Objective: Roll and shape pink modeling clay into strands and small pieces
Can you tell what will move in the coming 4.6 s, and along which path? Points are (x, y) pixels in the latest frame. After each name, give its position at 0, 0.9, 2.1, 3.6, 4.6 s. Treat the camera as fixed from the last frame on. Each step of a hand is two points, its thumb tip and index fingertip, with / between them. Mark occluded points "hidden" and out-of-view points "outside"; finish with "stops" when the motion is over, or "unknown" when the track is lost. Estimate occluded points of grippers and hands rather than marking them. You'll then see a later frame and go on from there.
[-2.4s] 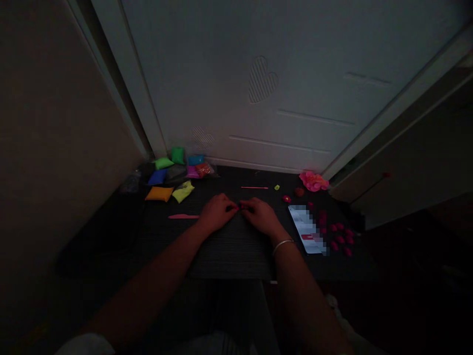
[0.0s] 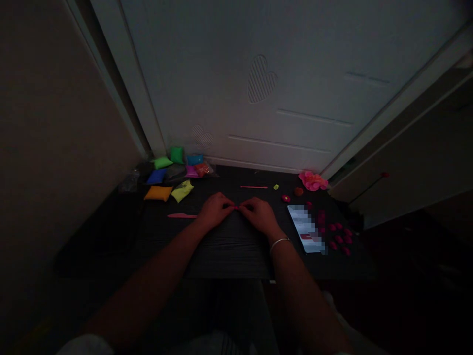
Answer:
pink clay lump: hidden hidden (232, 200) (232, 202) (204, 181)
left hand: (232, 207)/(234, 207) (236, 208)/(236, 207) (238, 201)/(237, 198) (238, 204)/(236, 198) (198, 176)/(203, 178)
right hand: (241, 207)/(240, 208) (242, 206)/(240, 208) (238, 207)/(234, 197) (238, 207)/(234, 203) (261, 190)/(258, 186)

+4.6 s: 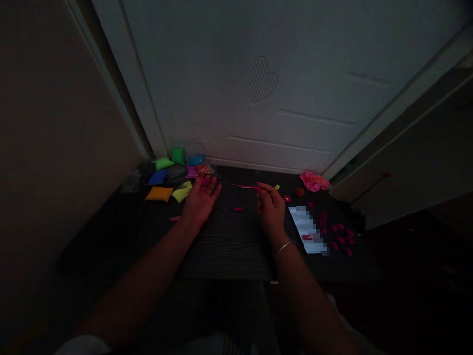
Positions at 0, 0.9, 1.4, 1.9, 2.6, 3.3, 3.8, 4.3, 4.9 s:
pink clay lump: (205, 181) (213, 179) (239, 197) (222, 187) (209, 190) hidden hidden hidden hidden
left hand: (199, 177)/(204, 178) (211, 178)/(210, 177) (239, 202)/(243, 187) (220, 182)/(221, 183) (206, 177)/(209, 186) (230, 190)/(233, 190) (232, 191)/(232, 190) (234, 192)/(234, 191) (235, 199)/(237, 198)
right hand: (262, 191)/(259, 186) (266, 187)/(264, 187) (246, 201)/(244, 191) (244, 200)/(244, 194) (254, 192)/(250, 186) (254, 193)/(249, 196) (253, 193)/(254, 189) (250, 195)/(251, 196) (253, 193)/(248, 189)

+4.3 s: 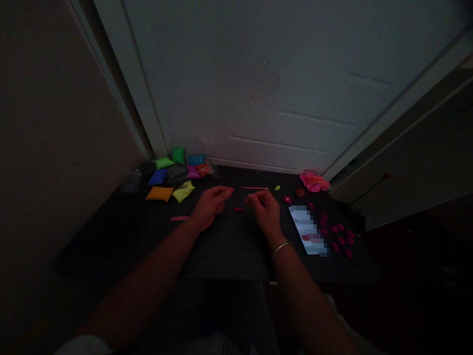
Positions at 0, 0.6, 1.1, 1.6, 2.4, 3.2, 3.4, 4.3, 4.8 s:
left hand: (234, 193)/(234, 192) (236, 199)/(237, 199) (238, 210)/(238, 205) (237, 211)/(238, 207) (237, 211)/(238, 209) (238, 211)/(238, 207) (237, 212)/(237, 207) (236, 206)/(236, 202) (226, 202)/(231, 196)
right hand: (250, 195)/(251, 197) (254, 194)/(248, 189) (251, 194)/(246, 195) (245, 200)/(245, 201) (245, 212)/(244, 209) (242, 212)/(241, 208) (244, 213)/(243, 208) (243, 208)/(241, 207) (249, 204)/(246, 202)

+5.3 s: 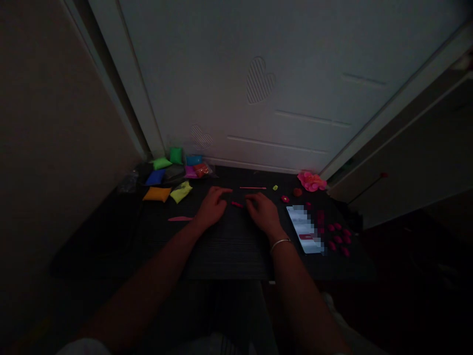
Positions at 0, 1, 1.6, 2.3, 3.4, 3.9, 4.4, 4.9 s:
pink clay lump: hidden (233, 198) (235, 202) (239, 202) (214, 183) (209, 183) (212, 200) hidden
left hand: (224, 202)/(232, 192) (228, 192)/(232, 192) (237, 204)/(237, 200) (238, 209)/(240, 204) (213, 181)/(214, 179) (207, 179)/(208, 178) (215, 185)/(217, 191) (223, 188)/(224, 190)
right hand: (247, 202)/(244, 198) (237, 205)/(233, 199) (237, 206)/(232, 203) (244, 200)/(241, 197) (248, 198)/(243, 192) (258, 190)/(259, 189) (255, 191)/(254, 186) (257, 190)/(255, 187)

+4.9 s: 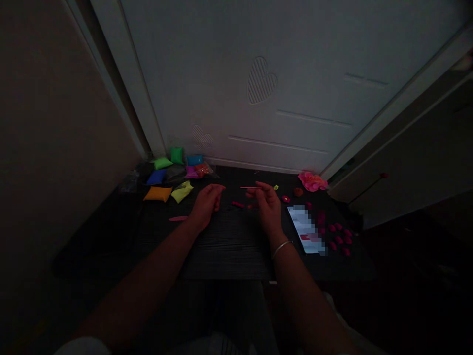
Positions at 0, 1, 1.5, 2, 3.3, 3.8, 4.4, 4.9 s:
left hand: (224, 188)/(225, 190) (232, 206)/(237, 201) (233, 205)/(236, 203) (233, 205)/(235, 205) (233, 205)/(233, 205) (233, 205)/(233, 204) (234, 205)/(237, 201) (234, 207)/(238, 203)
right hand: (258, 190)/(256, 187) (253, 191)/(249, 191) (250, 193)/(250, 196) (252, 194)/(249, 196) (246, 207)/(245, 207) stops

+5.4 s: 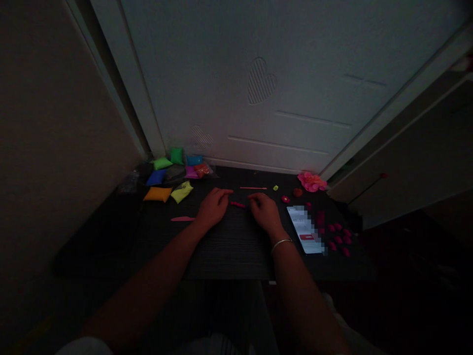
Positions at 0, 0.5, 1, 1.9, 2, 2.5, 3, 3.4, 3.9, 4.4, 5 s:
pink clay lump: hidden (235, 201) (234, 203) (233, 207) (233, 208) (234, 200) (235, 201) (226, 191) (205, 184) hidden hidden
left hand: (225, 197)/(233, 192) (236, 201)/(237, 196) (239, 206)/(241, 203) (234, 207)/(236, 210) (235, 208)/(236, 210) (233, 196)/(232, 197) (235, 200)/(231, 197) (227, 192)/(229, 184) (205, 176)/(205, 180) (219, 188)/(221, 185) (235, 195)/(235, 197)
right hand: (253, 201)/(247, 198) (236, 208)/(235, 196) (238, 209)/(235, 208) (236, 210)/(233, 208) (238, 206)/(237, 206) (244, 201)/(237, 197) (240, 202)/(239, 200) (260, 189)/(260, 189) (258, 190)/(260, 191) (259, 190)/(258, 185) (246, 196)/(246, 195)

